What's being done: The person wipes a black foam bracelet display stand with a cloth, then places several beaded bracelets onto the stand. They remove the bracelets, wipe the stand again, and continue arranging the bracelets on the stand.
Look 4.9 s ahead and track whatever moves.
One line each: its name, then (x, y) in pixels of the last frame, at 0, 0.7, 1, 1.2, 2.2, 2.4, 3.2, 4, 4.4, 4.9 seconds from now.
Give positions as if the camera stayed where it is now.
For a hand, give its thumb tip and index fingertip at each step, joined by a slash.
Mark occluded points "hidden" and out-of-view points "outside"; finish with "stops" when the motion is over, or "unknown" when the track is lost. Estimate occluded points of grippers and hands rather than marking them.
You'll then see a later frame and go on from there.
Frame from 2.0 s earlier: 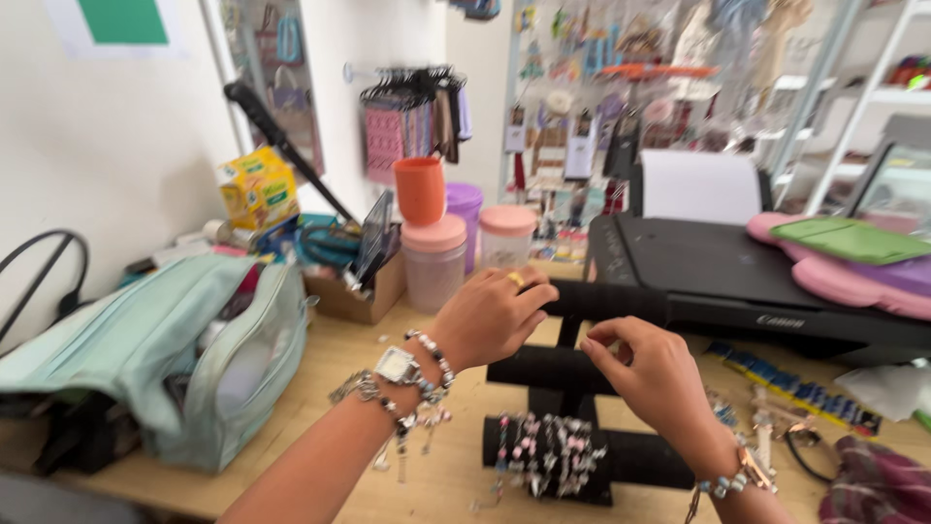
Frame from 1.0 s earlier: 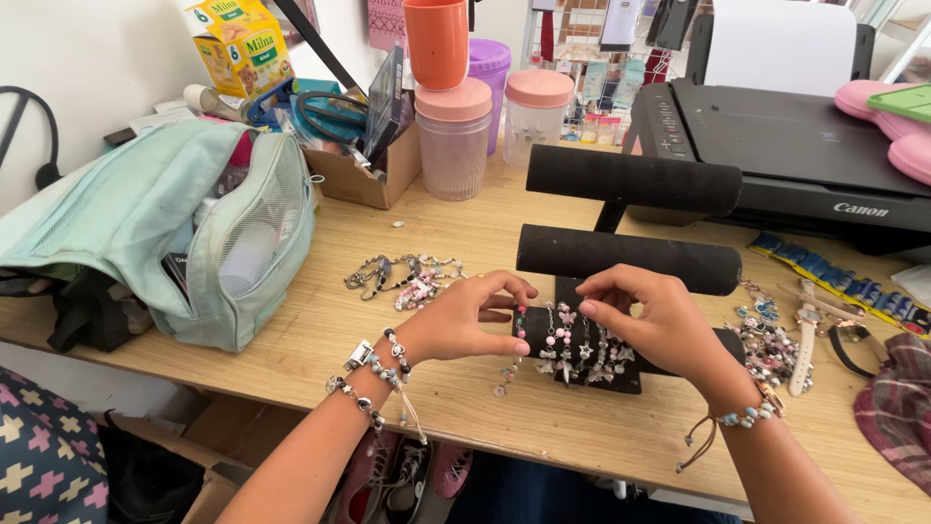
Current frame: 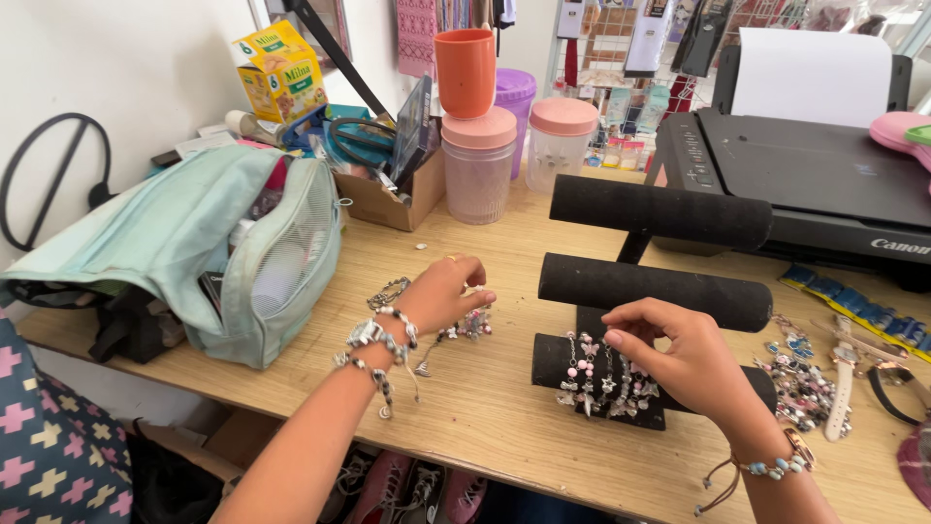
pink bead bracelet with white charms: (570, 370) (573, 367) (564, 364) (563, 364) (558, 363) (556, 366) (532, 362) (460, 302) hidden hidden
left hand: (497, 294)/(478, 291) (589, 402)/(589, 336) (570, 395)/(572, 342) (571, 408)/(580, 341) (549, 390)/(534, 348) (533, 370)/(530, 347) (519, 321)/(516, 322) (457, 280)/(452, 267) (574, 377)/(565, 335) (609, 401)/(600, 335)

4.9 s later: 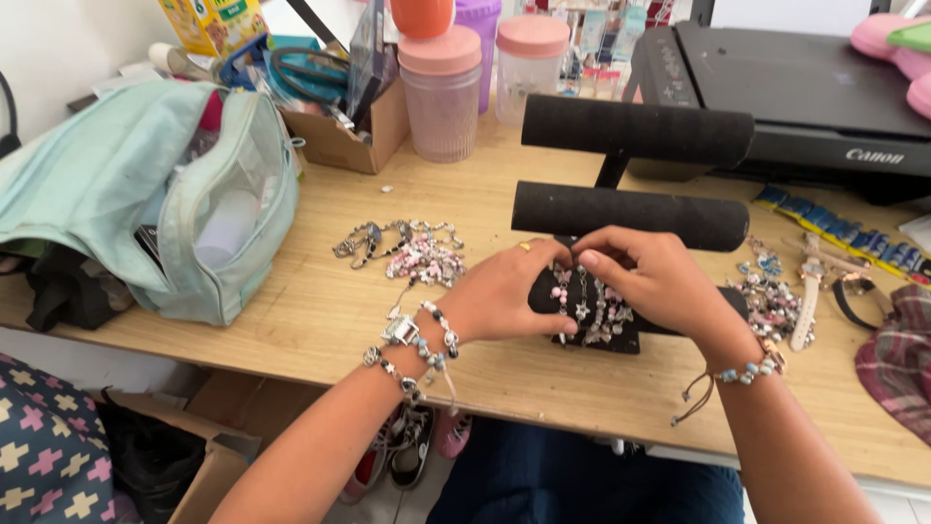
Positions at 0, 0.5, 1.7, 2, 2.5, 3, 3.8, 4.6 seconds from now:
pink charm bracelet: (560, 295) (543, 287) (509, 285) (501, 275) (417, 216) (419, 234) hidden hidden
dark bead bracelet with star charm: (582, 307) (582, 307) (582, 307) (582, 307) (582, 307) (582, 307) (575, 298) (548, 300)
left hand: (575, 329)/(566, 265) (544, 324)/(554, 263) (512, 300)/(492, 271) (498, 290)/(485, 294) (423, 216)/(426, 214) (419, 204)/(409, 189) (593, 344)/(585, 266) (554, 325)/(567, 287)
right hand: (585, 257)/(579, 247) (583, 259)/(581, 252) (572, 268)/(575, 256) (572, 269)/(575, 256) (566, 269)/(572, 258) (564, 267)/(568, 253) (596, 237)/(589, 239) (600, 235)/(588, 242)

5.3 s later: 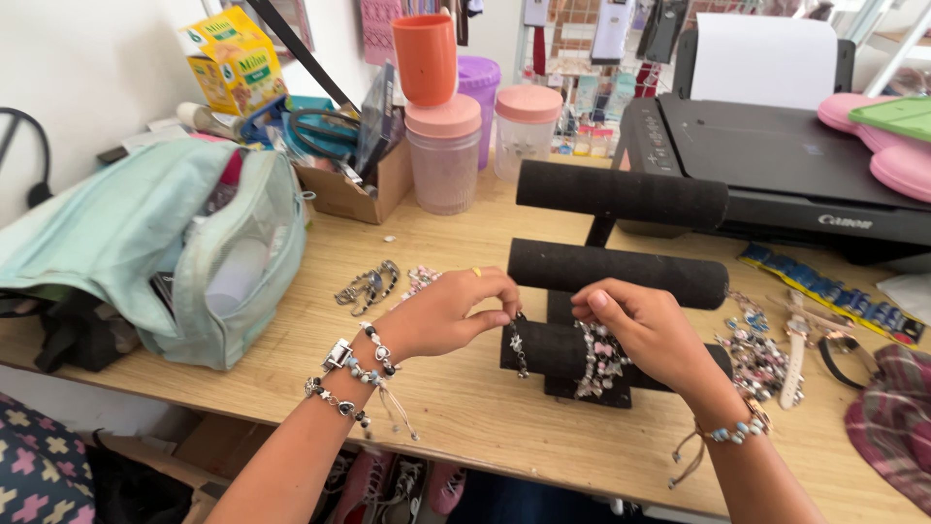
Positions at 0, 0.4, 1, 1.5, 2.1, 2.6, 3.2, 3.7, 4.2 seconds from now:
dark bead bracelet with star charm: (518, 345) (484, 366) (418, 269) (414, 261) hidden hidden hidden hidden hidden
left hand: (509, 320)/(506, 315) (487, 330)/(486, 323) (419, 249)/(419, 248) (415, 236)/(413, 231) (511, 326)/(500, 318) (605, 375)/(580, 316) (600, 387)/(571, 317) (582, 393)/(567, 322) (574, 381)/(571, 320)
right hand: (593, 292)/(579, 300) (590, 294)/(578, 302) (595, 298)/(581, 306) (598, 295)/(580, 305) (614, 281)/(585, 294) (623, 273)/(598, 263) (627, 272)/(598, 261) (624, 273)/(596, 261) (636, 272)/(604, 250)

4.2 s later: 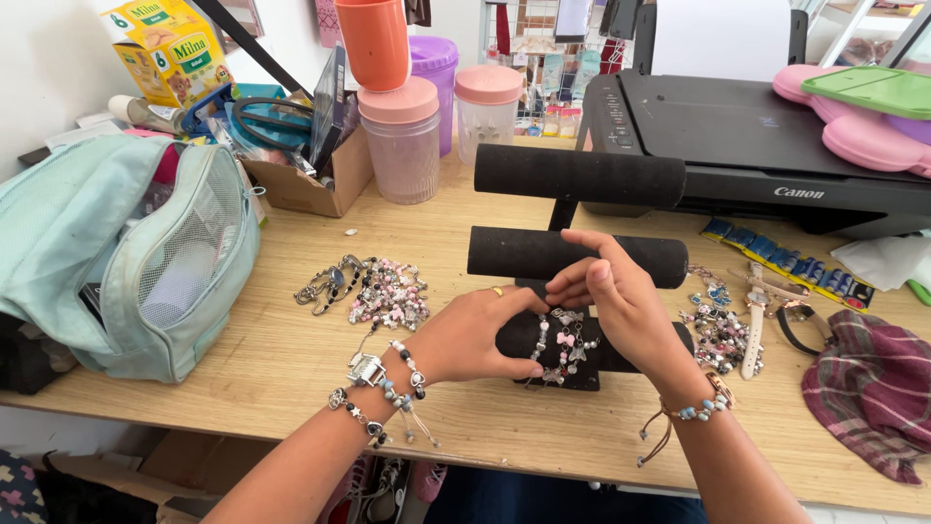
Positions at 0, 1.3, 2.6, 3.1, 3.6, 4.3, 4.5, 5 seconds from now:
white and silver bead bracelet: (541, 339) (512, 330) (486, 332) (477, 332) (453, 328) (507, 188) (568, 176) (599, 143)
left hand: (540, 373)/(535, 310) (522, 377)/(512, 315) (507, 371)/(490, 305) (478, 362)/(458, 358) (448, 333)/(447, 339) (509, 189)/(530, 181) (561, 179)/(580, 161) (576, 146)/(575, 141)
right hand: (595, 258)/(566, 237) (578, 264)/(554, 254) (565, 277)/(552, 276) (565, 278)/(552, 280) (565, 275)/(549, 277) (565, 213)/(550, 211) (591, 169)/(575, 128) (641, 134)/(635, 118)

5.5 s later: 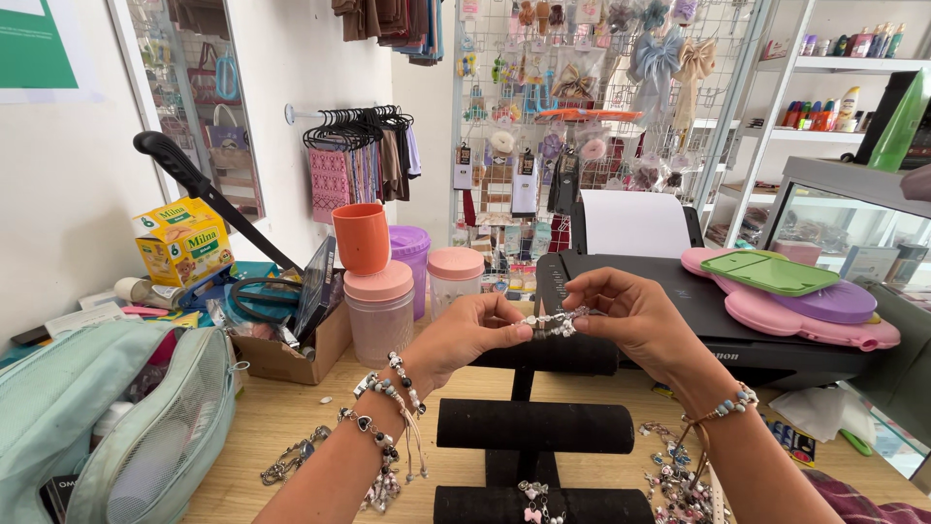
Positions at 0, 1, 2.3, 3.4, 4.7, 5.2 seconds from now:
white and silver bead bracelet: (553, 323) (555, 339) (553, 310) (592, 317) (655, 353) (630, 353)
left hand: (527, 332)/(517, 328) (530, 303)/(539, 329) (555, 322)/(563, 293) (574, 353)/(591, 310) (631, 391)/(628, 377) (630, 370)/(621, 345)
right hand: (577, 325)/(569, 293) (579, 323)/(564, 289) (587, 300)/(581, 287) (541, 356)/(517, 329) (595, 260)/(604, 246) (559, 302)/(561, 266)

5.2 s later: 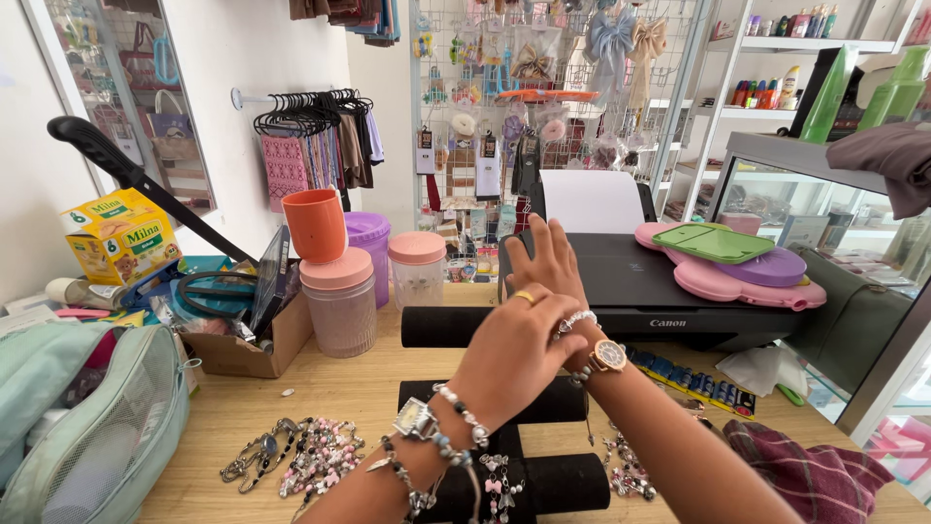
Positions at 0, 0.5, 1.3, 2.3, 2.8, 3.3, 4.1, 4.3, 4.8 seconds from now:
white and silver bead bracelet: (576, 322) (587, 318) (584, 298) (602, 308) (604, 323) (589, 327) (576, 355) stops
left hand: (576, 338)/(568, 315) (570, 328)/(552, 320) (601, 363)/(586, 328) (593, 333)/(579, 309) (587, 347)/(578, 338) (573, 334)/(571, 311) (472, 310)/(474, 299) (481, 322)/(484, 310) (495, 335)/(496, 321)
right hand: (514, 278)/(515, 242) (533, 258)/(532, 229) (536, 251)/(540, 217) (524, 240)/(544, 207) (531, 247)/(540, 208) (518, 267)/(515, 244) (441, 326)/(439, 263) (430, 384)/(390, 318) (419, 385)/(381, 297)

